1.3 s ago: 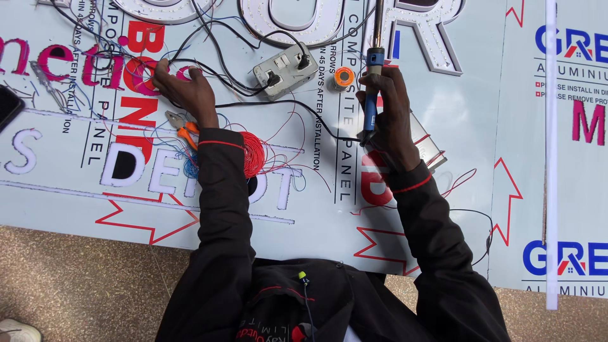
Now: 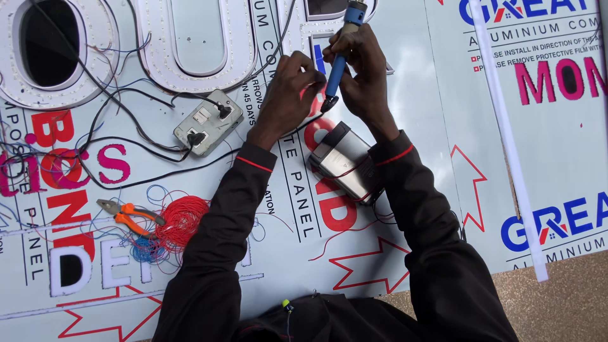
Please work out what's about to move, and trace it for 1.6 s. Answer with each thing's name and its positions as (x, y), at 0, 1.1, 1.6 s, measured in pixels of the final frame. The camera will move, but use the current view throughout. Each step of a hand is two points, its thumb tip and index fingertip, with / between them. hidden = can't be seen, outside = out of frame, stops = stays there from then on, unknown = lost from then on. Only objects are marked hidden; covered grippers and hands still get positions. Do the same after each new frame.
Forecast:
blue-handled soldering iron: (347, 38) (309, 49) (343, 39)
left hand: (316, 83)/(321, 84) (302, 77)/(306, 75) (279, 74)/(282, 70)
right hand: (329, 57)/(335, 50) (304, 76)/(303, 72) (331, 81)/(339, 68)

